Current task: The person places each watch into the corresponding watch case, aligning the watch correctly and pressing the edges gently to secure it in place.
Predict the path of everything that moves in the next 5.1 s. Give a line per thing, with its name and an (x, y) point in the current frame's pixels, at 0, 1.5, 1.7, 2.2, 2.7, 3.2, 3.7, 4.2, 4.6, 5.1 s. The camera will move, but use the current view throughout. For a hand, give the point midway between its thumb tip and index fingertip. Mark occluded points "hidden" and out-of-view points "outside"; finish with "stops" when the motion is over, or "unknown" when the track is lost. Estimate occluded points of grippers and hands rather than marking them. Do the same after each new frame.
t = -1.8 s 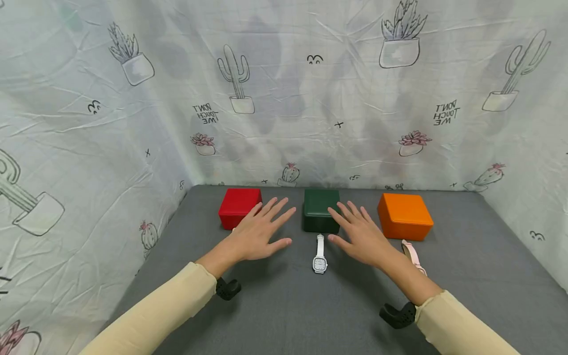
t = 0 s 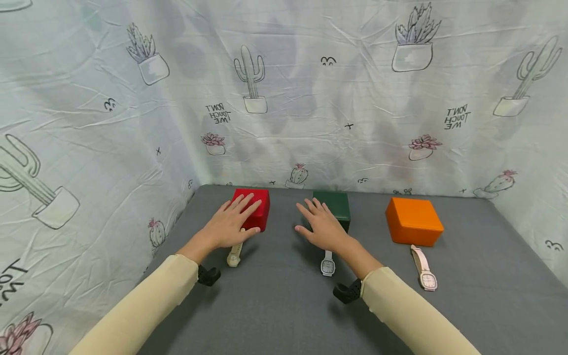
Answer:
left hand: (256, 216) (241, 204) (243, 203) (247, 203) (251, 203) (251, 203) (250, 200) (251, 205) (253, 205) (255, 197)
right hand: (294, 217) (260, 214) (260, 214) (260, 210) (259, 205) stops

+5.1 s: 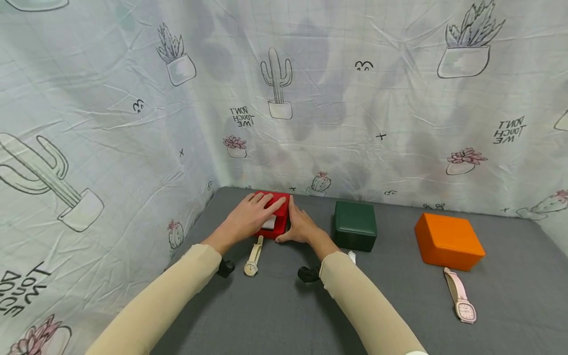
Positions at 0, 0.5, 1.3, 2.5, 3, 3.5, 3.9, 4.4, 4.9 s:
left hand: (277, 209) (277, 200) (281, 199) (267, 219) (268, 219) (270, 220) (270, 220) (267, 217) (261, 220)

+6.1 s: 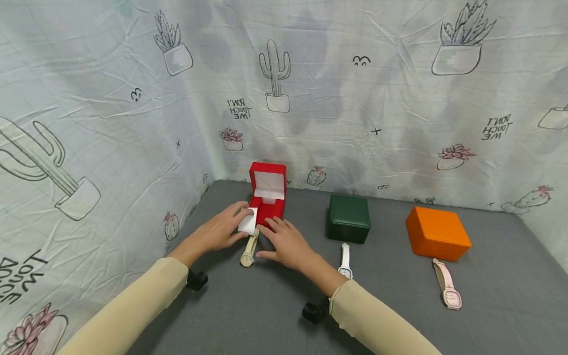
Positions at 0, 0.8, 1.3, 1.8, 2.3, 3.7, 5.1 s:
cream wristwatch: (249, 251) (249, 251) (249, 251) (259, 242) (280, 233) (315, 218) (323, 216)
white watch pillow: (248, 221) (237, 227) (234, 231) (242, 229) (262, 225) (304, 214) (315, 214)
left hand: (246, 227) (235, 233) (232, 237) (240, 235) (259, 231) (303, 221) (312, 219)
right hand: (253, 243) (242, 252) (242, 252) (252, 244) (274, 233) (312, 206) (323, 200)

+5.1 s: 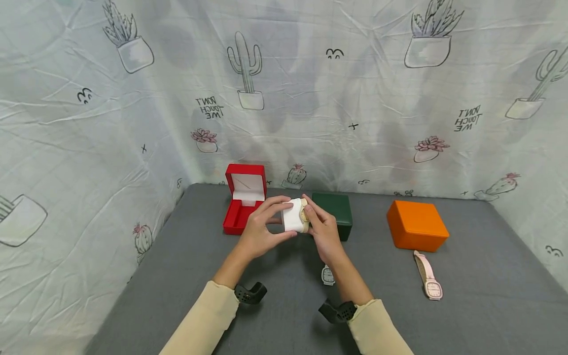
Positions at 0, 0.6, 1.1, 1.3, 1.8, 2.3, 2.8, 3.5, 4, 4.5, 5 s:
right hand: (302, 200) (304, 202) (303, 202) (303, 201) (301, 201) (297, 205) (297, 207) (294, 211) (296, 215) (294, 217) (299, 215)

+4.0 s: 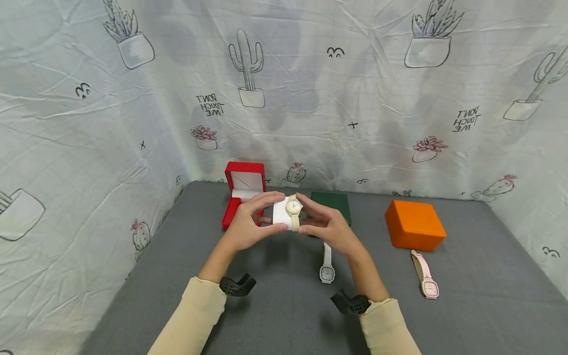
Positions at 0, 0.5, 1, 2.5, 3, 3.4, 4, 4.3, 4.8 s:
cream wristwatch: (293, 210) (294, 211) (299, 209) (298, 212) (295, 214) (294, 212) (259, 205) (248, 205) (244, 207)
white watch pillow: (285, 213) (287, 214) (292, 213) (297, 216) (295, 218) (294, 215) (259, 207) (248, 207) (244, 210)
left hand: (281, 213) (285, 215) (286, 211) (289, 214) (289, 219) (289, 219) (254, 209) (245, 207) (240, 210)

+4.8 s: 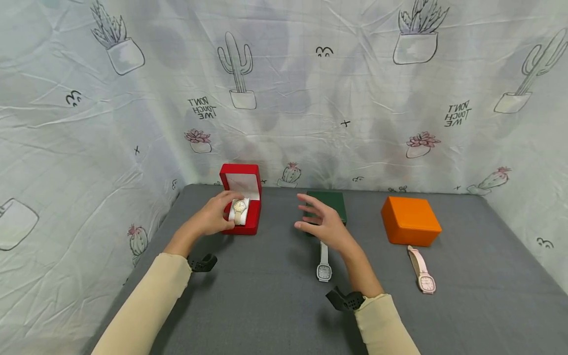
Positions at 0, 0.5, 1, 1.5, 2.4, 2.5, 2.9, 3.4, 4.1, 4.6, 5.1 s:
left hand: (236, 211) (236, 215) (229, 210) (223, 200) (236, 179) (236, 178) (235, 176) (231, 178) (230, 178) (231, 191) (229, 207)

